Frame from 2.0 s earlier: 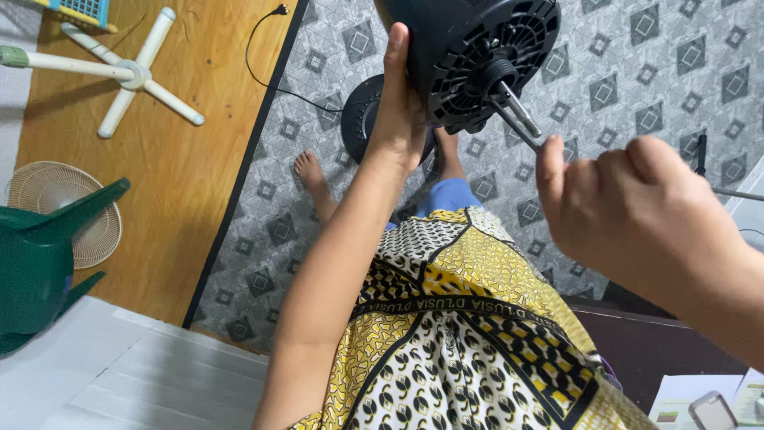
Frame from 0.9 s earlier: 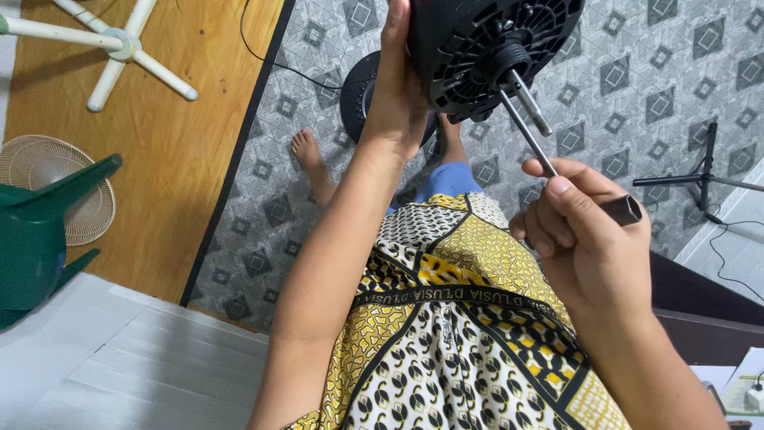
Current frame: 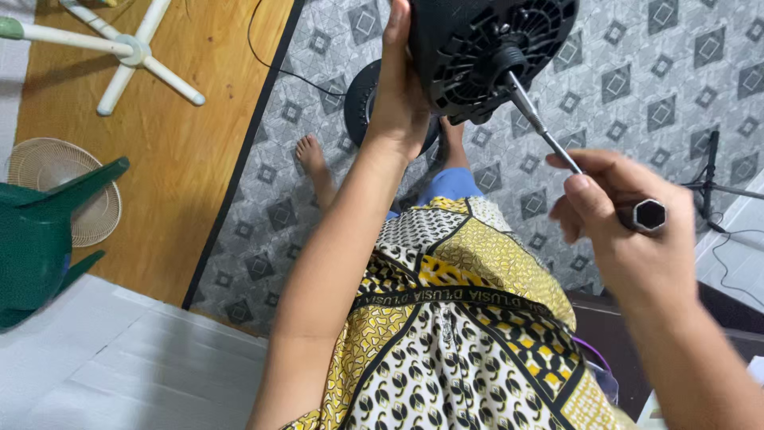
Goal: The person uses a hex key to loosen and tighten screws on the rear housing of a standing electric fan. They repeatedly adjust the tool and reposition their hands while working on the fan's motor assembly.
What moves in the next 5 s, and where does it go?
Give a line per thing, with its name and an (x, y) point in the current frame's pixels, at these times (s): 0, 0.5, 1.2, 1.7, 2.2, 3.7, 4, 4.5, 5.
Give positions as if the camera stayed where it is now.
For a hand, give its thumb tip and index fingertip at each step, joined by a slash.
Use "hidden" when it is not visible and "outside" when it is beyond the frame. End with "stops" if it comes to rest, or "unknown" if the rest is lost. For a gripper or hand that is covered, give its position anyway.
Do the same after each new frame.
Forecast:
T-shaped screwdriver with dark hex socket handle: (580, 174) (557, 179) (523, 148) (575, 179) (583, 210) (565, 205) (556, 209) (565, 157) (558, 166)
left hand: (390, 26)/outside (391, 26)/outside (395, 26)/(423, 1) (401, 23)/(440, 0) (383, 11)/outside (394, 12)/(447, 3) (394, 13)/(449, 3) (387, 15)/(441, 0) (391, 22)/(429, 8)
right hand: (572, 178)/(557, 166) (555, 180)/(532, 169) (566, 186)/(549, 141) (566, 188)/(557, 168) (567, 211)/(560, 151) (545, 196)/(543, 150) (532, 193)/(537, 149) (569, 163)/(539, 165) (555, 175)/(547, 163)

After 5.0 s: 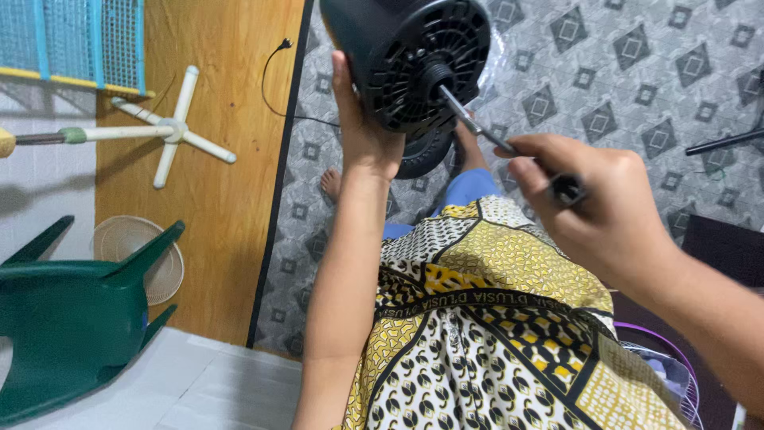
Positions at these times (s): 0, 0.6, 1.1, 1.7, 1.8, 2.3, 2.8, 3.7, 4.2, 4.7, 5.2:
T-shaped screwdriver with dark hex socket handle: (516, 154) (487, 147) (504, 157) (517, 156) (515, 155) (511, 171) (486, 139) (521, 149) (515, 154) (516, 153) (505, 167)
right hand: (513, 164)/(506, 153) (532, 182)/(510, 139) (511, 174)/(498, 136) (510, 176)/(495, 154) (507, 176)/(496, 149) (488, 177)/(488, 144) (513, 159)/(505, 128) (522, 157)/(504, 153) (514, 160)/(497, 155) (522, 155)/(497, 149) (496, 169)/(501, 157)

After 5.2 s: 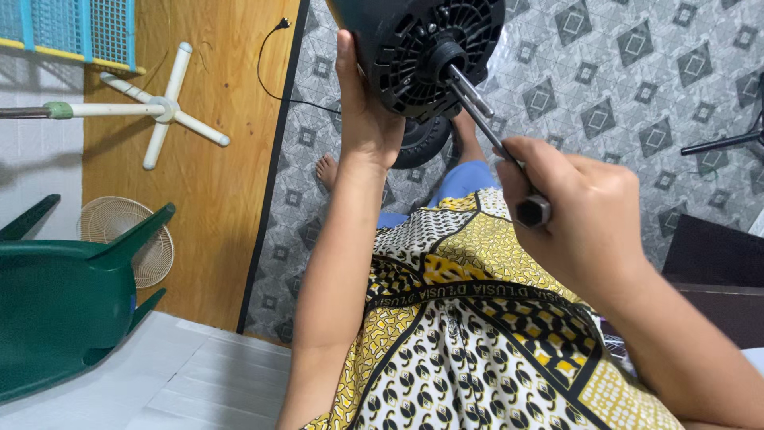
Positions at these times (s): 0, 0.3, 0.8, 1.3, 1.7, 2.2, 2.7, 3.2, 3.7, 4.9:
T-shaped screwdriver with dark hex socket handle: (513, 164) (502, 122) (502, 137) (509, 142) (552, 158) (521, 134) (548, 139) (545, 136) (553, 130) (536, 135)
left hand: (341, 48)/(386, 20) (338, 47)/(385, 21) (343, 58)/(383, 37) (478, 124)/(508, 133) (491, 108)/(513, 111) (480, 103)/(503, 103) (481, 108)/(502, 98) (473, 104)/(497, 93) (474, 103)/(497, 93) (460, 100)/(484, 94)
right hand: (503, 166)/(509, 153) (538, 142)/(547, 112) (543, 159)/(544, 141) (548, 168)/(550, 152) (571, 189)/(618, 49) (543, 166)/(517, 132) (536, 188)/(634, 102) (558, 181)/(523, 181) (570, 180)/(534, 158) (557, 168)/(568, 133)

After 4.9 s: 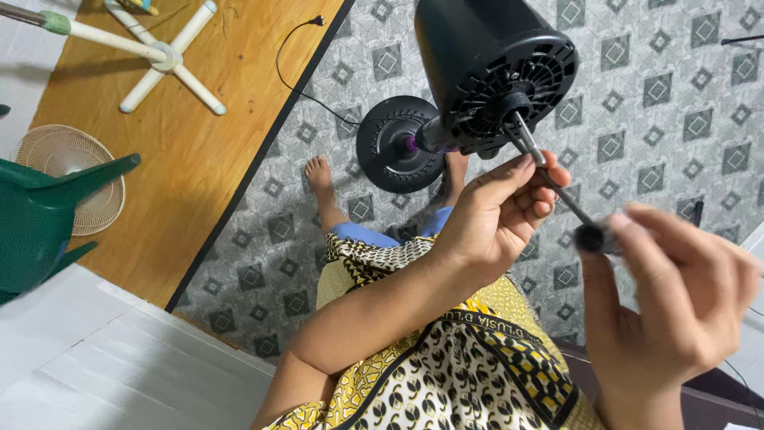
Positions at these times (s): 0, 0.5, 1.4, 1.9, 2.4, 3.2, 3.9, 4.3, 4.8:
T-shaped screwdriver with dark hex socket handle: (585, 219) (585, 225) (578, 215) (577, 227) (595, 220) (554, 212) (567, 225) (563, 217) (557, 209)
left hand: (523, 159)/(546, 163) (517, 156)/(540, 162) (511, 155)/(535, 159) (507, 153)/(532, 161) (517, 150)/(542, 156) (508, 153)/(522, 158) (527, 171)/(546, 171) (521, 169)/(541, 166) (520, 168)/(540, 165)
right hand: (595, 255)/(627, 231) (589, 265)/(586, 256) (596, 253)/(612, 237) (584, 272)/(591, 267) (607, 247)/(598, 242) (577, 254)/(586, 250) (576, 256)/(610, 222) (588, 249)/(647, 182) (564, 244)/(573, 217)

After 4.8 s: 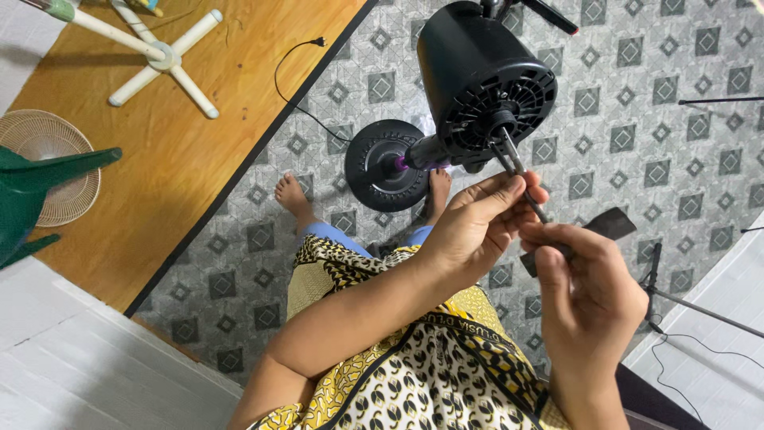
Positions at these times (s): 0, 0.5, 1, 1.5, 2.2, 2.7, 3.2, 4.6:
T-shaped screwdriver with dark hex socket handle: (544, 220) (557, 226) (564, 216) (562, 221) (556, 225) (561, 229) (556, 233) (553, 223)
right hand: (550, 250)/(559, 226) (557, 262)/(535, 242) (572, 263)/(569, 244) (560, 238)/(585, 218) (588, 250)/(618, 211) (562, 261)/(578, 237) (561, 250)/(665, 206) (565, 254)/(575, 223)

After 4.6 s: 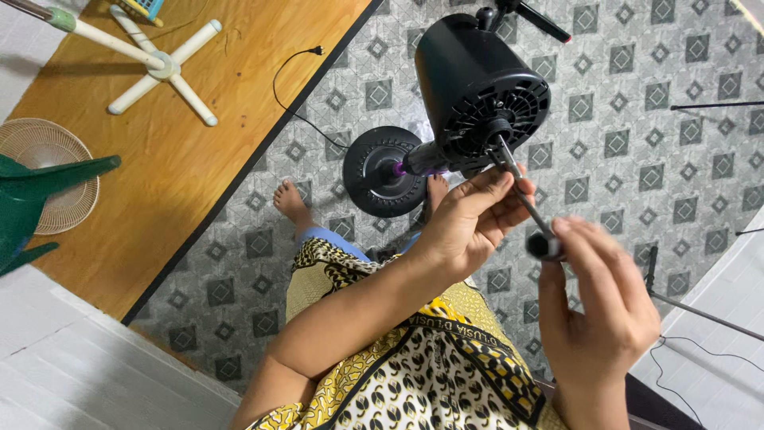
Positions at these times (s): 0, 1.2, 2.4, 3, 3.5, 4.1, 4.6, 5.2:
T-shaped screwdriver with dark hex socket handle: (543, 227) (543, 230) (528, 209) (533, 228) (535, 228) (524, 232) (524, 219) (528, 228)
left hand: (503, 181)/(515, 178) (497, 174)/(509, 174) (493, 172)/(511, 167) stops
right hand: (555, 257)/(563, 226) (555, 264)/(522, 246) (549, 257)/(532, 224) (540, 261)/(499, 246) (527, 266)/(593, 221) (534, 251)/(518, 246) (527, 242)/(552, 220) (535, 267)/(562, 228)

